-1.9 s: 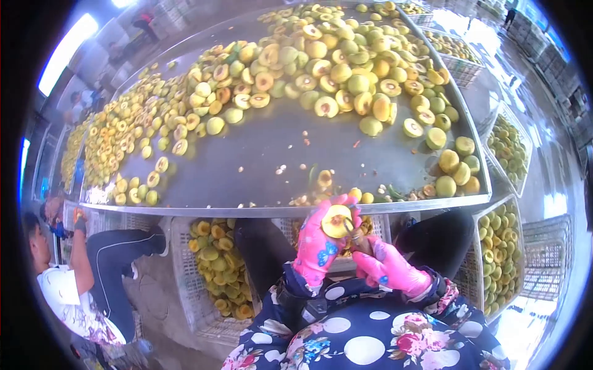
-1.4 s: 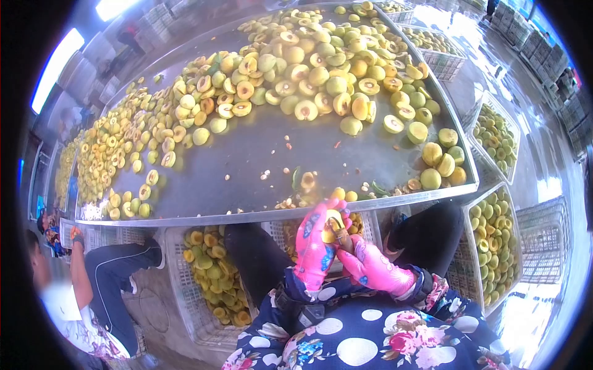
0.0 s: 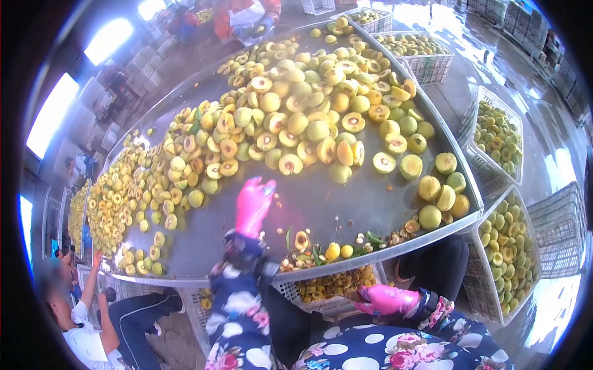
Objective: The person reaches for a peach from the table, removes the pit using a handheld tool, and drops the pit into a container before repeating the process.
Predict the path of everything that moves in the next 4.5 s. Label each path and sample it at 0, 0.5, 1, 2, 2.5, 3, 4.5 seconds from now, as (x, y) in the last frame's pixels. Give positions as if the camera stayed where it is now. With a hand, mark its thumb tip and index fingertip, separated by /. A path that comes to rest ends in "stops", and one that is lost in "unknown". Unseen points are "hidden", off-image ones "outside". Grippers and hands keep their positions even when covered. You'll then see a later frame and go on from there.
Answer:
wooden-handled pitting tool: (353, 295) (361, 286) (352, 276) (346, 294) (344, 307) (336, 304) (357, 266)
yellow-green peach half: (290, 165) (303, 172) (320, 257) (338, 283) (343, 292) (215, 309) hidden
yellow-green peach half: (274, 159) (274, 159) (274, 159) (274, 159) (274, 159) (274, 159) (334, 272)
left hand: (273, 182)/(263, 177) (303, 167)/(293, 165) (302, 240)/(326, 233) (333, 268)/(343, 264) (331, 278)/(344, 273) (209, 299)/(209, 294) (323, 271)/(339, 251)
right hand: (357, 306)/(363, 298) (362, 299)/(366, 297) (356, 298)/(356, 288) (349, 309)/(349, 299) (352, 320)/(352, 330) (345, 315)/(348, 315) (345, 284)/(346, 269)

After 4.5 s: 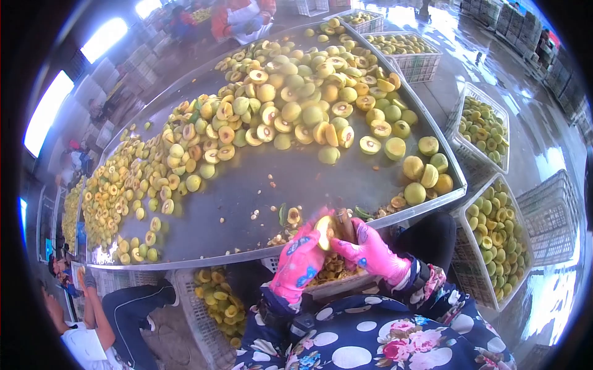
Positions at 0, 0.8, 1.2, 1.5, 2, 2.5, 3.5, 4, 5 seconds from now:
wooden-handled pitting tool: (346, 227) (340, 258) (339, 256) (340, 255) (339, 265) (334, 274) (345, 251) (349, 240) (345, 259)
yellow-green peach half: (324, 232) (318, 247) (320, 251) (325, 252) (334, 255) (328, 256) hidden hidden hidden
yellow-green peach half: (253, 137) (253, 137) (253, 137) (253, 137) (253, 137) (253, 137) (273, 142) (313, 217) (327, 256)
left hand: (313, 229)/(328, 213) (302, 232)/(319, 220) (304, 238)/(322, 224) (309, 239)/(324, 225) (327, 239)/(336, 235) (312, 241)/(323, 237) (276, 145)/(270, 142) (295, 206)/(311, 204) (310, 235)/(329, 228)
right hand: (335, 243)/(335, 232) (342, 277)/(342, 275) (338, 279)/(340, 277) (339, 277)/(338, 273) (347, 282)/(347, 268) (343, 292)/(344, 301) (346, 268)/(349, 268) (347, 253)/(342, 252) (345, 277)/(347, 278)

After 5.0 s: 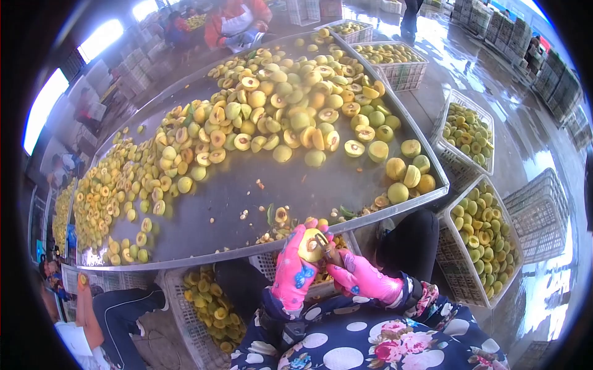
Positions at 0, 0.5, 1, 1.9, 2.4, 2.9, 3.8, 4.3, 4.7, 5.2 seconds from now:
wooden-handled pitting tool: (330, 252) (326, 257) (325, 256) (324, 261) (322, 264) (318, 264) (321, 254) (323, 249) (322, 233) (323, 242)
yellow-green peach half: (312, 245) (316, 251) (317, 248) (322, 254) (320, 257) (316, 251) hidden hidden hidden hidden
yellow-green peach half: (258, 143) (258, 143) (258, 143) (258, 143) (258, 143) (258, 143) (259, 139) (266, 178) (302, 225) (312, 229)
left hand: (296, 229)/(315, 223) (303, 234)/(319, 230) (305, 233)/(317, 228) (313, 240)/(318, 236) (312, 242)/(316, 237) (301, 241)/(310, 233) (259, 138)/(250, 137) (252, 169)/(270, 167) (292, 210)/(305, 206) (300, 215)/(310, 212)
right hand: (330, 269)/(332, 270) (329, 279)/(330, 274) (326, 273)/(324, 262) (329, 277)/(330, 264) (327, 276)/(324, 267) (324, 276)/(338, 285) (332, 270)/(339, 268) (325, 260)/(324, 261) (325, 252)/(326, 242) (324, 258)/(326, 249)

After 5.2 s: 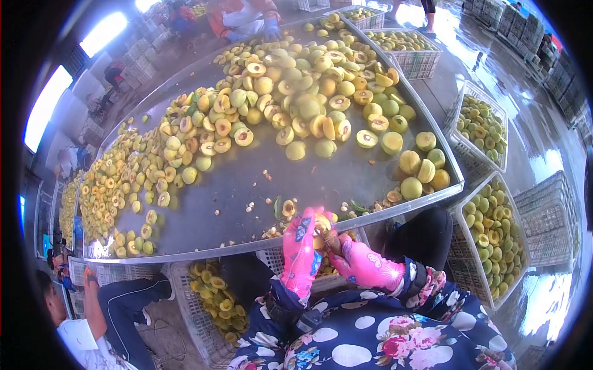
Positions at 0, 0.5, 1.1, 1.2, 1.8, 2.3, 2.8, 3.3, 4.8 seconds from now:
wooden-handled pitting tool: (332, 240) (331, 251) (336, 274) (332, 271) (343, 250) (344, 245) (328, 250) (330, 259) (341, 261)
yellow-green peach half: (321, 228) (325, 233) (213, 267) hidden hidden hidden hidden hidden hidden
yellow-green peach half: (284, 136) (284, 136) (284, 136) (284, 136) (290, 131) (286, 186) (311, 242) (321, 244) hidden
left hand: (308, 213)/(320, 209) (312, 217)/(324, 216) (202, 252)/(206, 251) (202, 248)/(199, 249) (295, 127)/(285, 129) (267, 172)/(285, 165) (289, 223)/(313, 215) (309, 225)/(324, 227) (290, 166)/(284, 148)
right hand: (332, 258)/(336, 248) (334, 264)/(344, 274) (341, 284)/(344, 278) (341, 280)/(346, 272) (345, 262)/(350, 258) (342, 263)/(344, 255) (331, 271)/(333, 260) (334, 277)/(339, 269) (345, 271)/(351, 266)

